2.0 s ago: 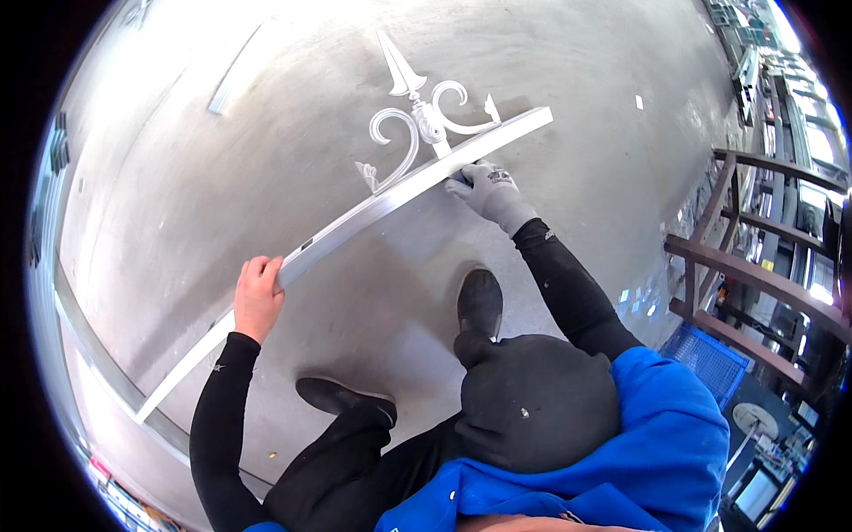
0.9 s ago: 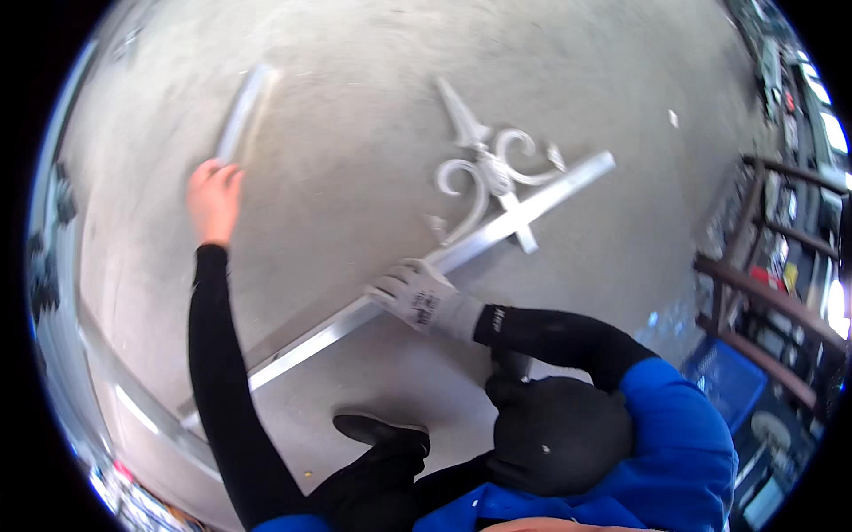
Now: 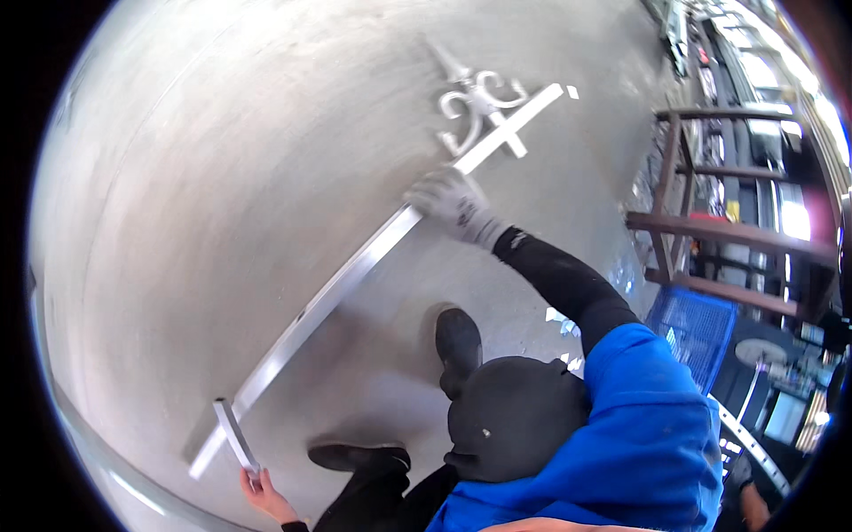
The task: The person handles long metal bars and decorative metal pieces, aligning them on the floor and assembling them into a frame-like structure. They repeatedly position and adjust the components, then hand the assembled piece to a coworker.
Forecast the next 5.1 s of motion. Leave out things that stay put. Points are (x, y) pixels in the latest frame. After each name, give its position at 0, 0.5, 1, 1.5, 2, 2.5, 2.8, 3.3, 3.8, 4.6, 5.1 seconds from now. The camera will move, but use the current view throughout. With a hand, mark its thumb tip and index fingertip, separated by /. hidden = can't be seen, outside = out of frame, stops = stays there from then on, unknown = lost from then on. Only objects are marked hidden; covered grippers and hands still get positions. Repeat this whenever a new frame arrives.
long silver square bar with holes: (317, 309) (303, 305) (238, 355) (247, 350) (246, 355) (244, 361) (247, 364) (249, 365) (253, 374) (261, 379) (257, 388)
short silver square tube: (236, 435) (224, 450) (212, 450) (210, 460) (211, 463) (210, 462) (209, 466) (210, 469) (207, 464) (201, 455) (200, 462)
short silver square tube: (509, 134) (555, 161) (536, 205) (498, 284) (497, 288) (487, 299) (489, 292) (485, 288) (484, 280) (494, 248) (514, 215)
silver spear finial with scrolls: (479, 100) (527, 118) (472, 219) (460, 219) (462, 226) (454, 234) (453, 228) (449, 226) (451, 221) (462, 194) (483, 168)
left hand: (259, 467)/(245, 461) (264, 470)/(253, 469) (251, 461)/(239, 462) (247, 472)/(235, 472) (246, 472)/(235, 473) (250, 472)/(235, 471) (250, 478)/(235, 476) (254, 483)/(243, 482) (246, 474)/(229, 469) (239, 468)/(223, 465) (197, 460)/(174, 448)
right hand: (434, 208)/(418, 195) (474, 202)/(458, 167) (311, 327)/(273, 314) (309, 325)/(273, 316) (308, 331)/(272, 322) (304, 337)/(270, 328) (306, 336)/(270, 330) (310, 338)/(271, 334) (311, 340)/(271, 343) (318, 344)/(280, 346) (375, 308)/(333, 289)

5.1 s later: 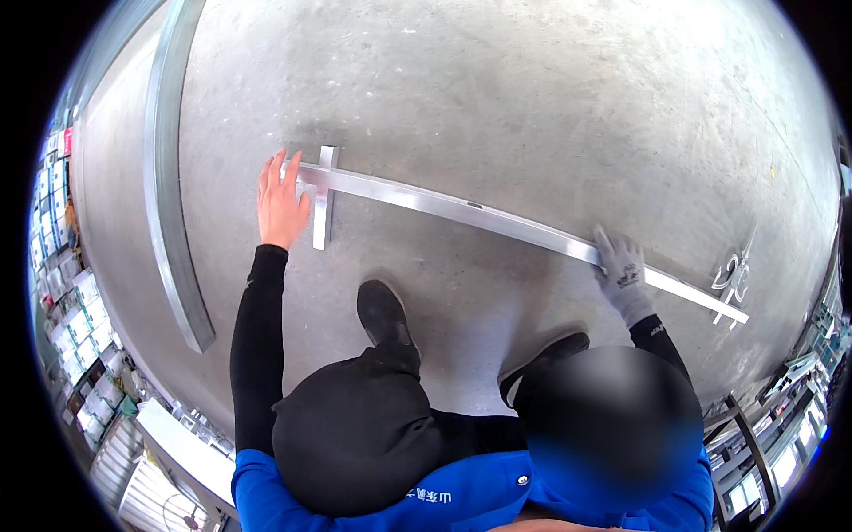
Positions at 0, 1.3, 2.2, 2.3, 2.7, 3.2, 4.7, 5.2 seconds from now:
long silver square bar with holes: (474, 215) (492, 221) (491, 204) (492, 204) (493, 203) (499, 201) (508, 186) (540, 160)
short silver square tube: (324, 198) (343, 235) (339, 217) (340, 216) (340, 217) (338, 215) (345, 194) (346, 153)
short silver square tube: (723, 309) (751, 255) stops
silver spear finial with scrolls: (735, 275) (756, 218) stops
left hand: (300, 192)/(297, 160) (344, 234)/(331, 206) (341, 225)/(304, 208) (342, 225)/(306, 206) (337, 218)/(309, 189) (335, 211)/(318, 183) (320, 186)/(316, 162) (317, 145)/(318, 123)
right hand: (596, 267)/(597, 230) (639, 243)/(639, 215) (639, 225)/(640, 207) (639, 225)/(640, 207) (638, 228)/(638, 207) (631, 231)/(636, 208) (636, 222)/(645, 196) (642, 208)/(656, 181)

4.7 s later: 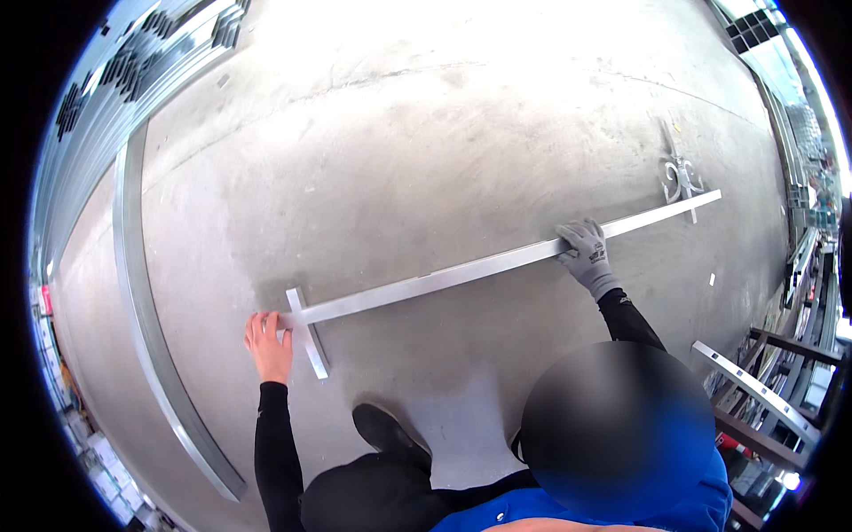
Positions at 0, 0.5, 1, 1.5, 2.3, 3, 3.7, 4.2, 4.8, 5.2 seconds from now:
long silver square bar with holes: (433, 282) (449, 248) (430, 264) (436, 280) (428, 258) (431, 254) (429, 255) (435, 245) (439, 249) (441, 246)
short silver square tube: (307, 334) (297, 298) (303, 304) (302, 312) (302, 301) (306, 298) (302, 300) (295, 298) (301, 303) (305, 303)
silver spear finial with scrolls: hidden outside outside outside (341, 43) (318, 180) (299, 213) (297, 217) (293, 224) (295, 230)
left hand: (285, 332)/(274, 313) (271, 298)/(265, 279) (280, 301)/(272, 290) (277, 310)/(273, 300) (278, 303)/(275, 291) (279, 294)/(278, 280) (282, 292)/(287, 277) (273, 290)/(279, 273) (282, 293)/(287, 278) (285, 292)/(291, 278)
right hand: (564, 255)/(560, 229) (559, 242)/(562, 211) (515, 147)/(513, 128) (339, 24)/(360, 2) outside (347, 91)/(348, 93) (306, 178)/(308, 176) (304, 175)/(303, 176) (296, 184)/(294, 182) (297, 191)/(295, 190)

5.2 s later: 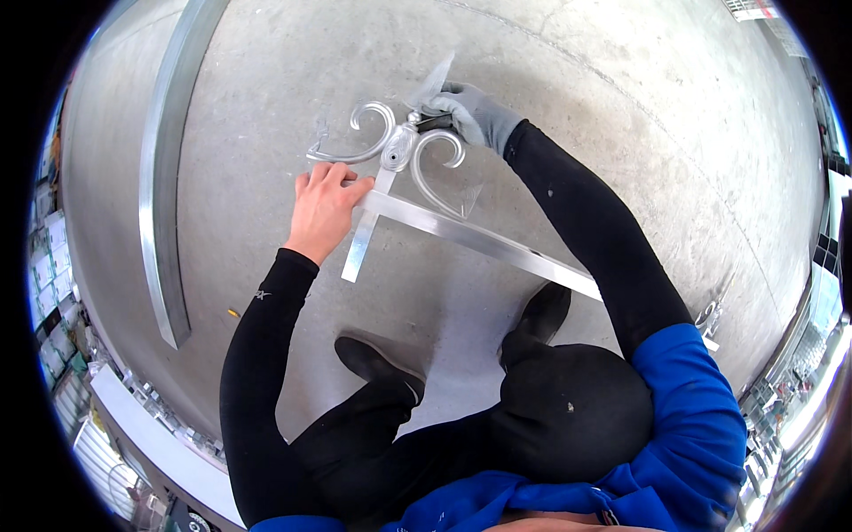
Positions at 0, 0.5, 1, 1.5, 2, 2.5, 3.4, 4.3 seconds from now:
left hand: (349, 196)/(364, 186) (357, 198)/(364, 182) (336, 202)/(321, 160) (337, 200)/(340, 160) (347, 268)/(389, 212) (352, 261)/(386, 207) (350, 250)/(385, 207) (355, 255)/(384, 204)
right hand: (426, 99)/(420, 94) (417, 109)/(416, 110) (452, 188)/(462, 160) (452, 229)/(447, 193) (454, 231)/(452, 196) (443, 237)/(451, 197) (443, 237)/(446, 202) (445, 236)/(449, 204)

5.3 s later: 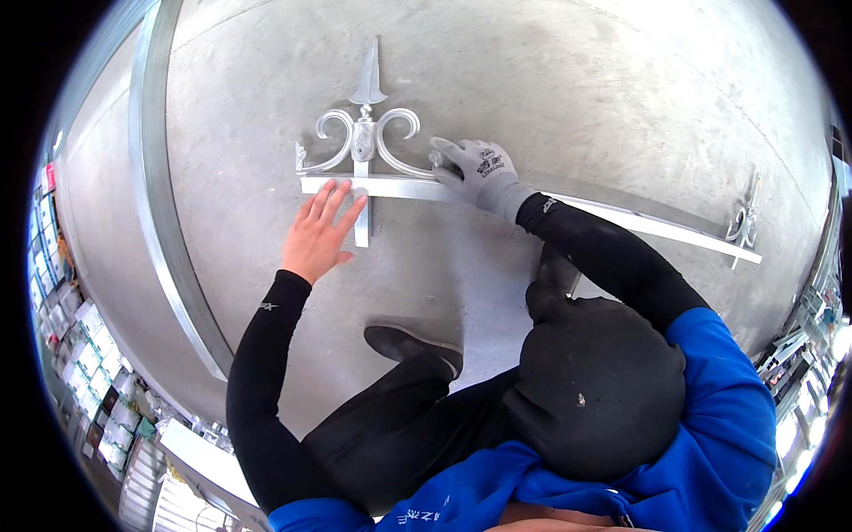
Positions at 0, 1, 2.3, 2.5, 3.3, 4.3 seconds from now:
long silver square bar with holes: (546, 201) (524, 200) (524, 200) (524, 200) (525, 201) hidden
left hand: (348, 257)/(362, 196) (357, 243)/(363, 179) (361, 244)/(363, 178) unknown
right hand: (443, 171)/(438, 144) (381, 139)/(370, 119) (399, 186)/(379, 140) (403, 184)/(380, 140) stops

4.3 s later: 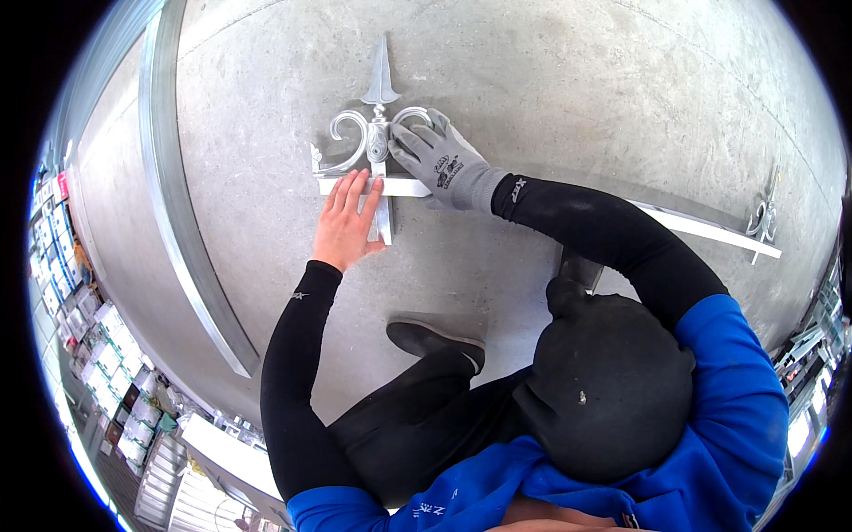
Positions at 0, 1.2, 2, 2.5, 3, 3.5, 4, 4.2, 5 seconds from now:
long silver square bar with holes: hidden (564, 205) (545, 113) (545, 113) (641, 174) (651, 185) (655, 194) (665, 197) (591, 187)
short silver square tube: hidden (381, 200) (382, 112) (390, 77) (379, 137) (385, 129) (407, 83) (407, 83) outside
silver spear finial with scrolls: (378, 136) (382, 135) (395, 40) (406, 10) (386, 65) (394, 50) outside outside outside
right hand: (425, 189)/(397, 143) (422, 195)/(396, 144) (441, 34)/(440, 38) (454, 10)/(452, 14) (432, 52)/(432, 54) (443, 40)/(438, 43) outside outside outside/(479, 1)

